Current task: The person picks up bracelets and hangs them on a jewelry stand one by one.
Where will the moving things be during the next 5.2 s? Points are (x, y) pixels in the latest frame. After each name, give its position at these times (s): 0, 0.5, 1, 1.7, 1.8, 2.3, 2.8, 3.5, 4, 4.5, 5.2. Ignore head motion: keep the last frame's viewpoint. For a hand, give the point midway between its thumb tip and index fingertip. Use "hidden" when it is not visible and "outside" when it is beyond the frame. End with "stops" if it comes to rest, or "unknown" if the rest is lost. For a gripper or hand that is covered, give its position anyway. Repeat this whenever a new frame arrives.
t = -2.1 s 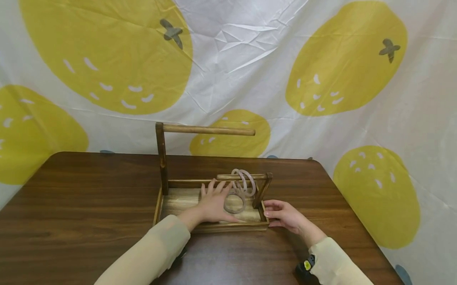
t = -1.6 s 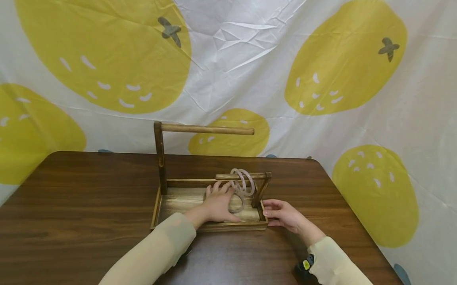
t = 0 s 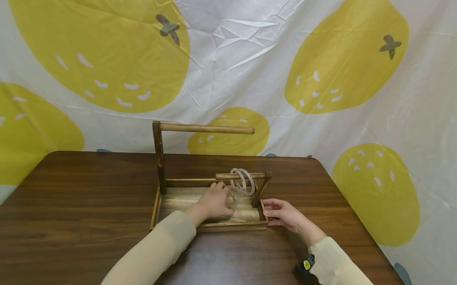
translucent pale pink bangle: (228, 199) (224, 197) (219, 194) (215, 189) (214, 189) (212, 188) (212, 187) (209, 183) (207, 182) stops
left hand: (235, 196) (231, 194) (227, 191) (222, 186) (222, 186) (220, 185) (220, 183) (218, 179) (216, 178) stops

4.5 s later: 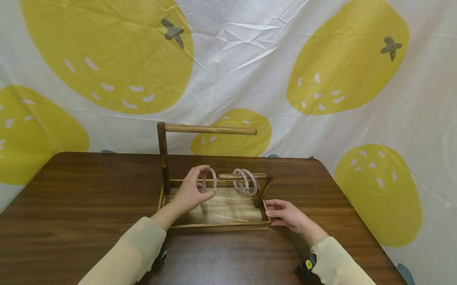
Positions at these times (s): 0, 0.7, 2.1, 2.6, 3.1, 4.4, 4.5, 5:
translucent pale pink bangle: (209, 180) (210, 179) (222, 177) (225, 177) (227, 177) (233, 180) stops
left hand: (217, 176) (218, 175) (229, 172) (230, 173) (232, 174) (237, 177) stops

